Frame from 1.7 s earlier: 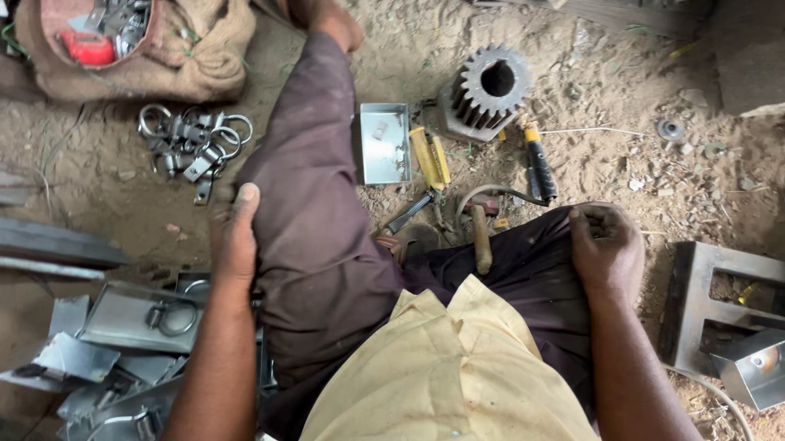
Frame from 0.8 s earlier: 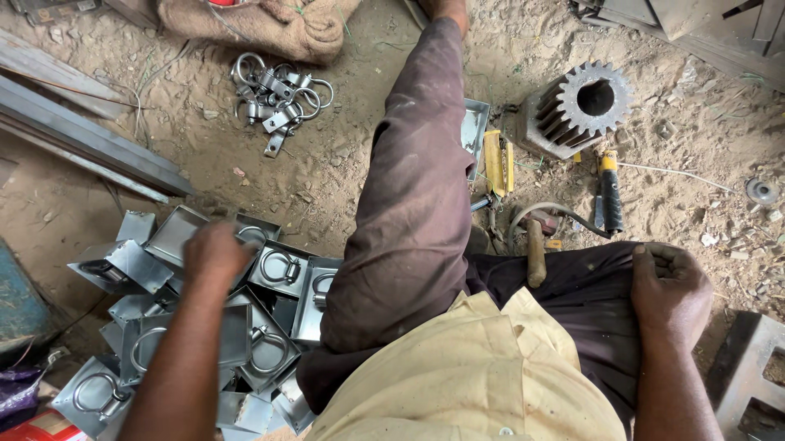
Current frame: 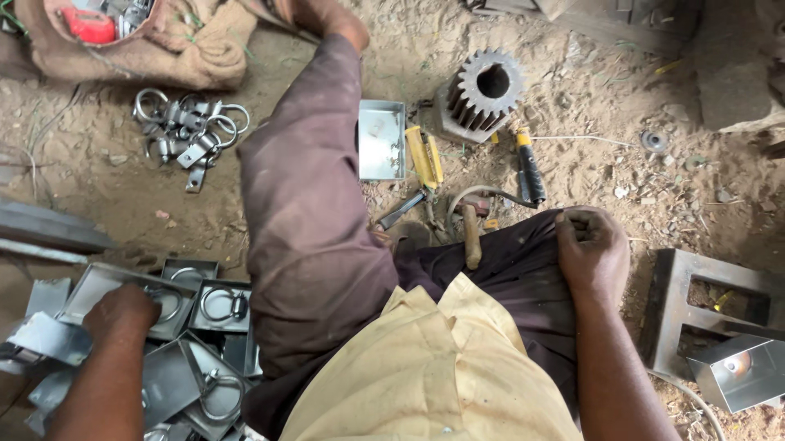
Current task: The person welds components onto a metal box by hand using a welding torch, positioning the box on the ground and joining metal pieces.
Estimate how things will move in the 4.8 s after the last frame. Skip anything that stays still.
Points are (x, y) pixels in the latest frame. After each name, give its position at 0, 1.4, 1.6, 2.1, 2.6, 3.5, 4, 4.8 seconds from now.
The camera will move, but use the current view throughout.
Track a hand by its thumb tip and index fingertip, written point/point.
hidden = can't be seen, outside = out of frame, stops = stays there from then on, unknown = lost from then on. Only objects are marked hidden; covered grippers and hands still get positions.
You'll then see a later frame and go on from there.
galvanized metal box with lug: (126, 298) (443, 202) (473, 179) (493, 93) (514, 63) (514, 76) stops
yellow and black welding electrode holder: (529, 167) (529, 167) (529, 167) (532, 159) (593, 132) (627, 232) (609, 214) (610, 212)
left hand: (153, 306)/(138, 301) (413, 173)/(447, 186) (387, 150)/(424, 160) (461, 143)/(450, 123) (501, 116)/(478, 94) (501, 129)/(476, 105) stops
right hand: (562, 217)/(568, 217) (502, 189)/(468, 190) (523, 171)/(491, 174) (519, 171)/(550, 175) (558, 176)/(571, 166) (553, 254)/(648, 214) (547, 246)/(612, 199) (542, 240)/(610, 196)

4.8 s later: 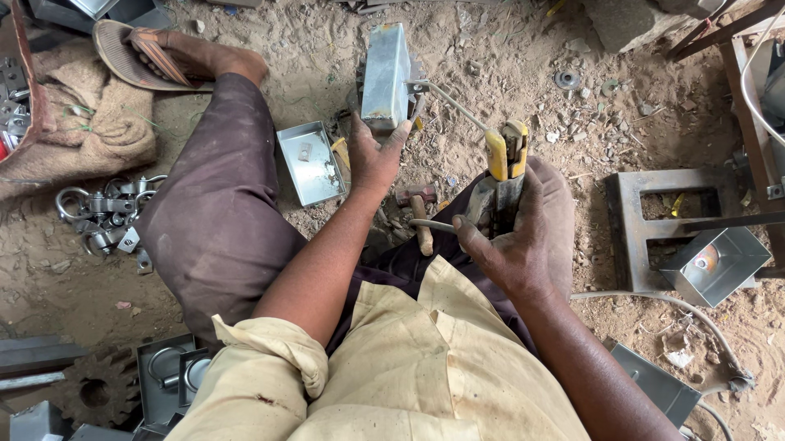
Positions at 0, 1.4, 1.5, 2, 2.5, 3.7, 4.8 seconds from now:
galvanized metal box with lug: (386, 77) (384, 79) (386, 81) (383, 79) (386, 72) (375, 61) (379, 61)
yellow and black welding electrode holder: (505, 175) (500, 177) (502, 177) (500, 175) (520, 170) (493, 147) (507, 155)
left hand: (409, 124)/(377, 107) (407, 122)/(371, 98) (406, 121)/(373, 101) (410, 125)/(357, 89) (408, 117)/(359, 89) (356, 26)/(346, 37) (356, 23)/(355, 32)
right hand: (458, 222)/(501, 160) (456, 226)/(510, 163) (458, 225)/(507, 163) (455, 222)/(487, 184) (468, 215)/(522, 165) (448, 195)/(487, 145) (454, 203)/(498, 157)

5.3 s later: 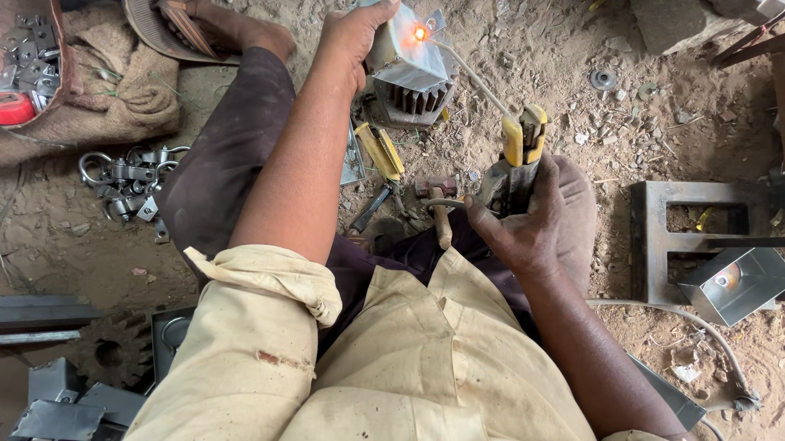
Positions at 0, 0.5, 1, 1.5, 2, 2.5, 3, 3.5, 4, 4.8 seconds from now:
galvanized metal box with lug: (408, 47) (405, 48) (404, 52) (371, 87) (367, 86) (368, 84) (368, 83) (366, 82) (371, 80) (371, 76)
yellow and black welding electrode holder: (520, 158) (516, 156) (515, 157) (523, 144) (464, 140) (465, 139) (463, 138) (463, 135) (491, 145) (473, 144)
left hand: (391, 6)/(386, 14) (374, 1)/(385, 23) (374, 13)/(381, 27) (311, 84)/(329, 82) (306, 88)/(328, 83) (307, 86)/(326, 83) (309, 87)/(326, 82) (307, 86)/(327, 80) (305, 61)/(318, 65) (306, 55)/(318, 66)
right hand: (470, 199)/(516, 149) (468, 201)/(514, 146) (468, 199)/(515, 148) (471, 191)/(515, 152) (425, 193)/(461, 140) (428, 195)/(462, 138) (426, 195)/(465, 140) (431, 197)/(463, 138) (445, 193)/(487, 135) (434, 193)/(471, 135)

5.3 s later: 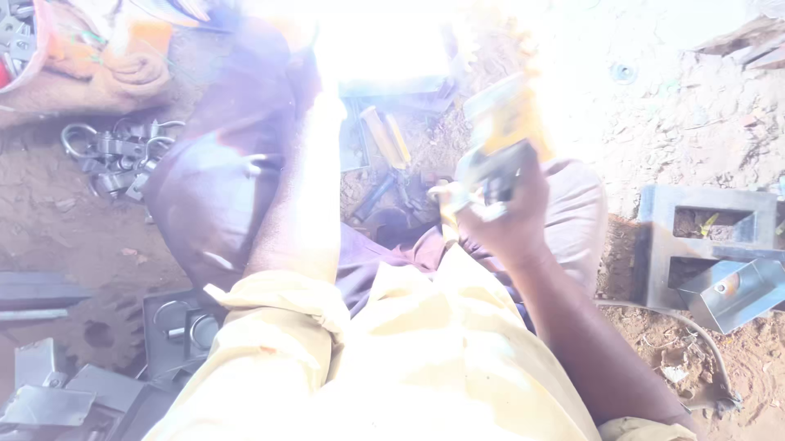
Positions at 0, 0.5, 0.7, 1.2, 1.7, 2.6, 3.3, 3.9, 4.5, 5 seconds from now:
galvanized metal box with lug: (388, 56) (389, 57) (388, 56) (389, 59) (389, 58) (444, 49) (434, 43) stops
yellow and black welding electrode holder: (505, 142) (515, 142) (512, 140) (510, 139) (565, 147) (623, 206) (614, 200) (615, 201) (606, 201) (579, 185)
small metal tab with hole: hidden hidden hidden hidden hidden hidden hidden hidden (439, 102) (457, 76)
left hand: (321, 28)/(333, 50) (325, 23)/(341, 41) (325, 23)/(341, 37) (326, 32)/(334, 56) (326, 25)/(339, 46) (393, 18)/(395, 34) (334, 130)/(335, 132) (344, 126)/(343, 128) (436, 110)/(431, 95) (454, 85)/(440, 85)
right hand: (451, 187)/(485, 163) (461, 191)/(509, 141) (457, 191)/(504, 140) (459, 192)/(510, 135) (545, 172)/(527, 156) (609, 213)/(616, 188) (601, 210)/(611, 185) (600, 210)/(610, 182) (579, 211)/(602, 181) (525, 210)/(578, 180)

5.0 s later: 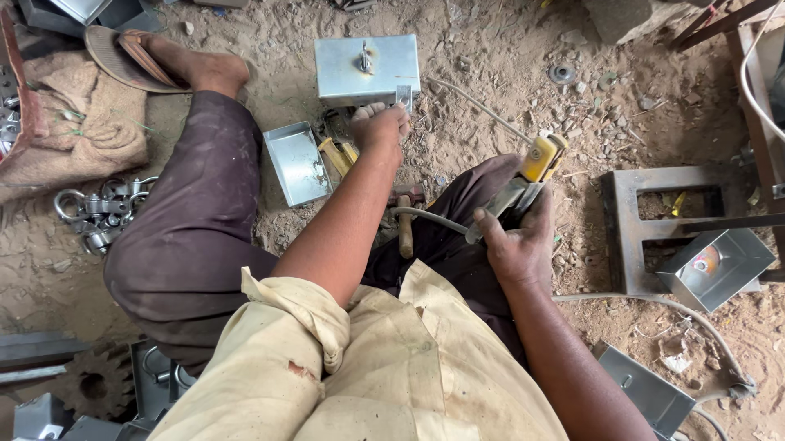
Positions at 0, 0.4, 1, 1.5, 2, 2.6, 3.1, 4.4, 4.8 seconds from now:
yellow and black welding electrode holder: (525, 181) (501, 179) (502, 176) (505, 177) (512, 184) (499, 176) (503, 181) (492, 184) (499, 183)
left hand: (403, 105)/(390, 107) (399, 106)/(385, 106) (400, 107)/(387, 107) (381, 100)/(383, 97) (402, 104)/(387, 104) stops
right hand: (479, 212)/(525, 176) (457, 218)/(491, 170) (456, 215)/(500, 160) (457, 215)/(499, 172) (464, 221)/(509, 177) (453, 215)/(501, 170) (454, 222)/(503, 176) (448, 218)/(482, 183) (449, 216)/(491, 184)

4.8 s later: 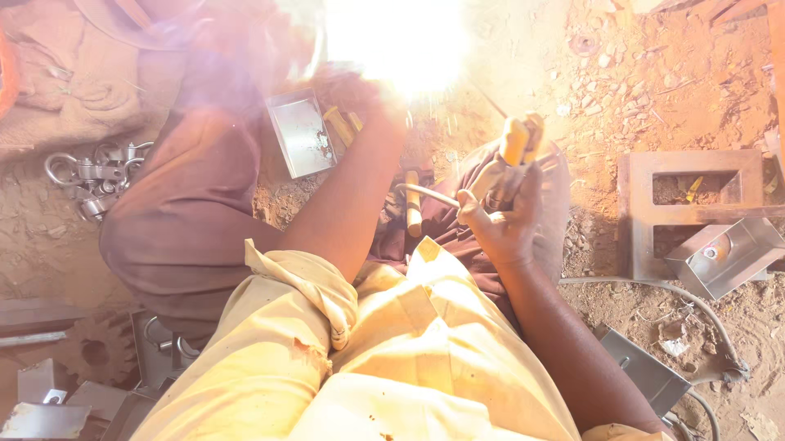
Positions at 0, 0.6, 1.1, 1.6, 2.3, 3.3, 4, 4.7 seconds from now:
yellow and black welding electrode holder: (514, 160) (518, 154) (515, 155) (513, 154) (516, 155) (515, 150) (526, 150) (529, 153)
right hand: (459, 194)/(506, 162) (465, 193)/(518, 147) (463, 195)/(508, 152) (463, 195)/(502, 156) (462, 191)/(506, 150) (462, 188)/(518, 143) (472, 186)/(522, 141) (473, 187)/(517, 145)

